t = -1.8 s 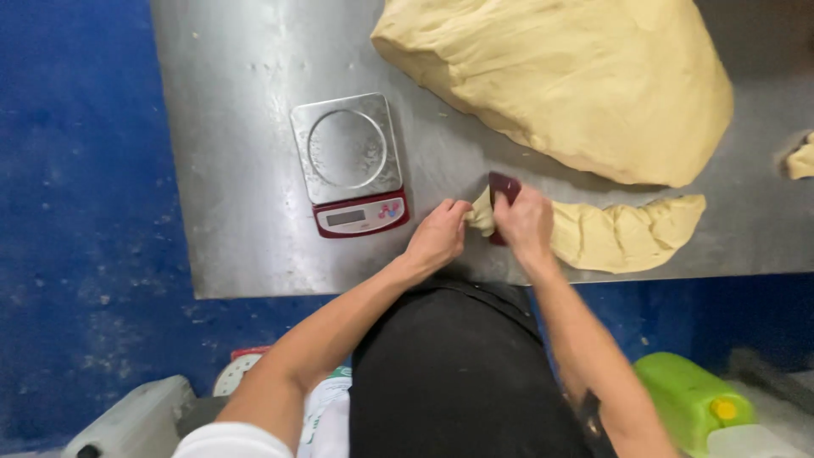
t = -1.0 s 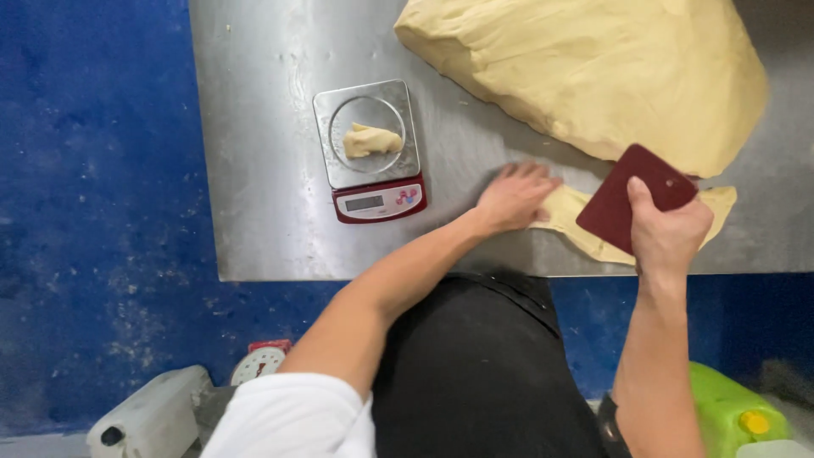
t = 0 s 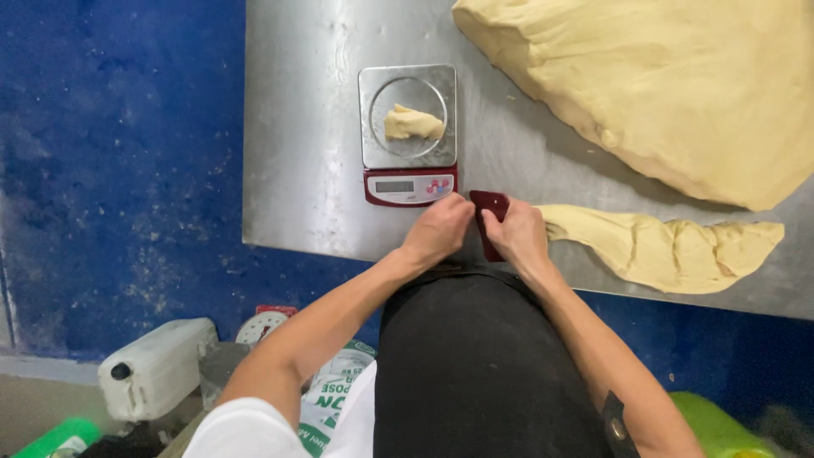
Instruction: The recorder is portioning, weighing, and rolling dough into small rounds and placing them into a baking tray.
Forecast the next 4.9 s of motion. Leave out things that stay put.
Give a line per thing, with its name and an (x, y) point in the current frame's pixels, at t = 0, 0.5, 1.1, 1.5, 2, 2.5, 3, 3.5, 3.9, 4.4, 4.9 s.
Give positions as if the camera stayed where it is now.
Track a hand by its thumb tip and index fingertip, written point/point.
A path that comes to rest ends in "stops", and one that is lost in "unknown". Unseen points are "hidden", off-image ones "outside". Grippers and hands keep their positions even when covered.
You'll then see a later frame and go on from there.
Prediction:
dark red dough scraper: (491, 223) (536, 230) (587, 259) (557, 199) (565, 195) (633, 246) (573, 226) (550, 211) (595, 236) (536, 230) (540, 229)
long dough strip: (655, 249) (679, 249) (679, 249) (671, 254) (675, 254) (694, 246) (675, 246) (681, 251) (681, 248) (669, 251) (678, 256)
small dough piece: (413, 123) (422, 122) outside stops
small dough piece: hidden hidden hidden (529, 212) (415, 122) stops
left hand: (465, 215)/(466, 209) (440, 124)/(418, 79) (685, 202)/(708, 158) (515, 213)/(526, 208) (442, 152)/(421, 109) (551, 223)/(574, 204) (539, 221)/(540, 205) (412, 124)/(402, 100) (556, 220)/(547, 208) (508, 230)/(511, 223) (400, 114)/(396, 90)
right hand: (486, 211)/(492, 202) (528, 221)/(535, 213) (579, 244)/(586, 237) (560, 183)/(563, 182) (566, 177)/(572, 171) (633, 231)/(642, 229) (565, 212)/(575, 207) (544, 197)/(553, 194) (590, 219)/(601, 218) (532, 217)/(544, 211) (533, 214)/(546, 211)

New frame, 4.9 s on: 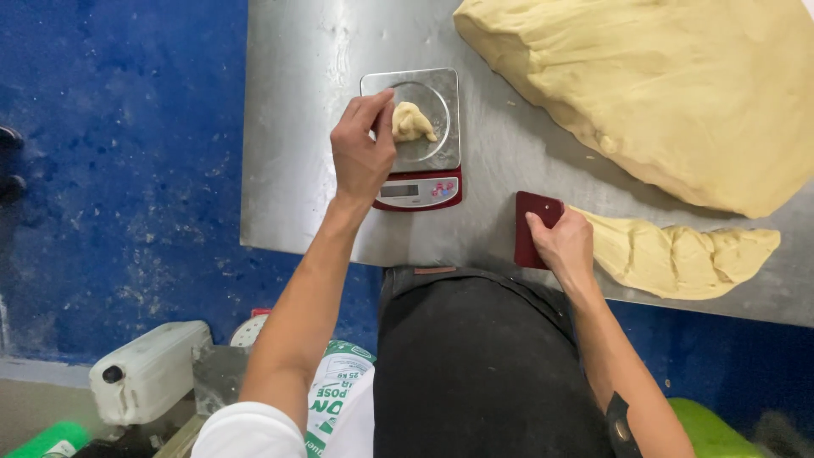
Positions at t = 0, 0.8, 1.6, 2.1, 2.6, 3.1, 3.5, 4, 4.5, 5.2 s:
dark red dough scraper: (537, 229) (521, 214) (621, 278) (754, 283) (766, 274) (529, 206) (506, 188) (560, 215) (396, 127) (590, 209)
long dough strip: (674, 257) (669, 254) (700, 262) (721, 261) (647, 247) (638, 242) (636, 254) (638, 254) (620, 250) (626, 248)
small dough piece: (411, 123) (411, 123) (632, 32) outside stops
small dough piece: hidden hidden hidden hidden hidden (514, 208) (399, 112) (392, 109) stops
left hand: (398, 111)/(395, 87) (497, 211)/(499, 205) (675, 75)/(724, 44) (631, 255)/(645, 201) (537, 238)/(539, 209) (505, 223)/(507, 199) (413, 143)/(390, 90) (520, 222)/(526, 211) (388, 136)/(372, 128) (528, 247)/(527, 203)
right hand: (531, 214)/(543, 211) (517, 202)/(524, 194) (619, 263)/(624, 252) (771, 269)/(773, 260) (792, 263)/(796, 248) (530, 192)/(536, 185) (502, 165)/(512, 155) (557, 195)/(571, 187) (406, 147)/(416, 127) (584, 198)/(596, 183)

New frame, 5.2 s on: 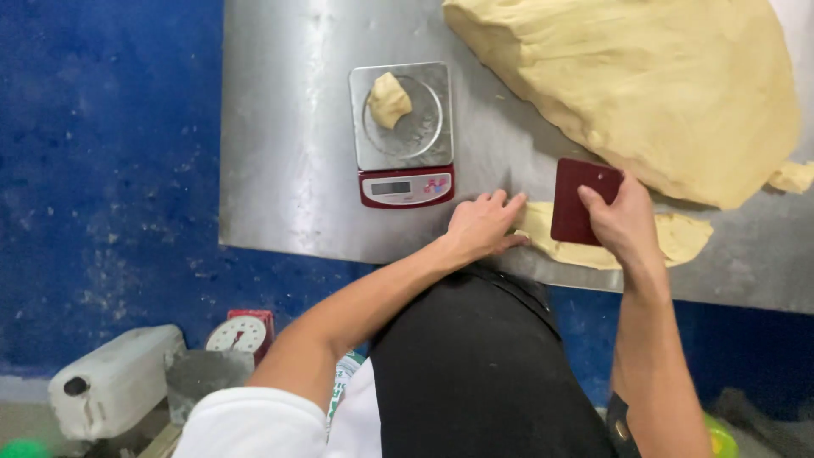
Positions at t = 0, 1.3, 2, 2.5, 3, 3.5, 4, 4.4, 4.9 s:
dark red dough scraper: (585, 201) (529, 221) (518, 233) (511, 216) (559, 172) (705, 244) (539, 223) (562, 150) (618, 225)
long dough strip: (623, 239) (635, 237) (623, 237) (637, 235) (637, 235) (618, 228) (634, 250) (615, 254) (615, 254)
small dough piece: (388, 100) (388, 100) (388, 100) (394, 89) (591, 169) (780, 247) stops
small dough piece: hidden hidden hidden hidden hidden hidden (505, 232) (508, 205) (414, 125)
left hand: (524, 240)/(522, 196) (452, 150)/(427, 121) (492, 228)/(491, 228) (399, 101)/(370, 72) (548, 132)/(528, 70) (529, 231)/(537, 208) (496, 222)/(499, 215) (491, 207)/(495, 192) (534, 232)/(511, 226)
right hand: (579, 190)/(590, 176) (526, 209)/(542, 199) (518, 218)/(531, 211) (510, 202)/(527, 191) (589, 162)/(583, 136) (717, 239)/(729, 234) (541, 194)/(557, 197) (566, 130)/(583, 132) (637, 205)/(650, 209)

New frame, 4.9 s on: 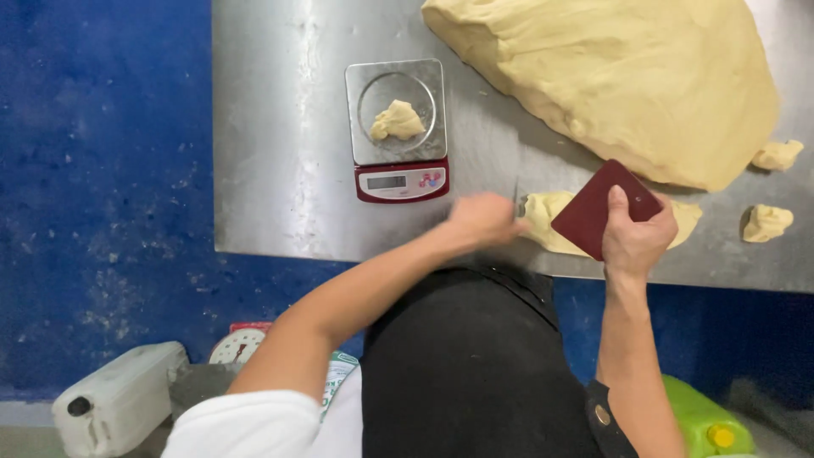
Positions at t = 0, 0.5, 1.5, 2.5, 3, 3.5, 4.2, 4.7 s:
dark red dough scraper: (604, 210) (536, 233) (578, 232) (526, 220) (549, 238) (518, 223) (547, 238) (527, 219)
long dough strip: (585, 225) (613, 209) (631, 220) (627, 228) (626, 224) (629, 226) (624, 223) (611, 218)
left hand: (524, 223)/(502, 218) (501, 217)/(492, 218) (528, 224)/(524, 216) (419, 122)/(432, 88) (510, 223)/(505, 220) (449, 154)/(447, 135) (502, 227)/(505, 223) (492, 201)/(489, 186)
right hand: (621, 188)/(635, 193) (536, 217)/(549, 216) (584, 210)/(598, 210) (527, 199)/(538, 197) (548, 217)/(561, 221) (515, 201)/(529, 201) (548, 216)/(560, 218) (526, 195)/(538, 198)

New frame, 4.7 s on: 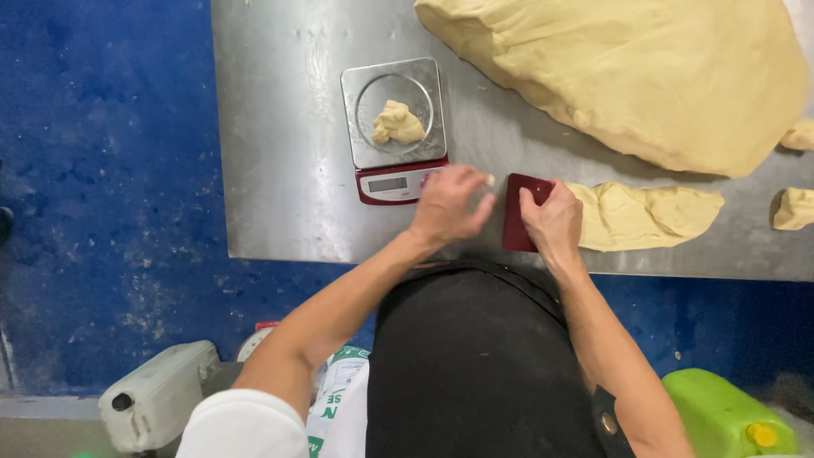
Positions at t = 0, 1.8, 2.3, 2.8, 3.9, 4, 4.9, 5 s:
dark red dough scraper: (527, 212) hidden (681, 198) (720, 208) (733, 236) (717, 233) (474, 182) (473, 192)
long dough strip: (636, 216) (636, 216) (636, 216) (636, 216) (621, 204) (586, 200) (578, 204) (578, 204)
small dough piece: hidden hidden hidden hidden hidden hidden (389, 141) (376, 119)
left hand: (486, 196)/(483, 181) (555, 182)/(557, 155) unknown

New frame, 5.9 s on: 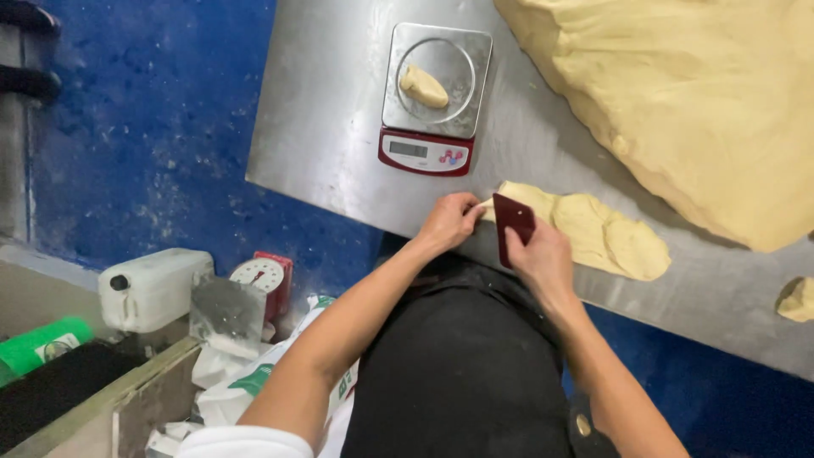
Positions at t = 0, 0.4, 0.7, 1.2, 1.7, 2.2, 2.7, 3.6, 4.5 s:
dark red dough scraper: (514, 229) (491, 190) (526, 234) (509, 220) (505, 203) (532, 228) (489, 205) (507, 227) (489, 208)
left hand: (483, 207)/(479, 209) (446, 141)/(444, 129) (454, 130)/(446, 92) (495, 195)/(483, 209) (430, 90)/(432, 60) (512, 192)/(498, 189) (464, 136)/(465, 119) (480, 200)/(481, 193) (433, 95)/(436, 58)
right hand: (510, 229)/(521, 221) (483, 186)/(493, 189) (518, 224)/(529, 228) (499, 214)/(511, 212) (499, 196)/(511, 202) (525, 222)/(535, 221) (486, 194)/(498, 193) (501, 221)/(515, 213) (484, 200)/(497, 202)

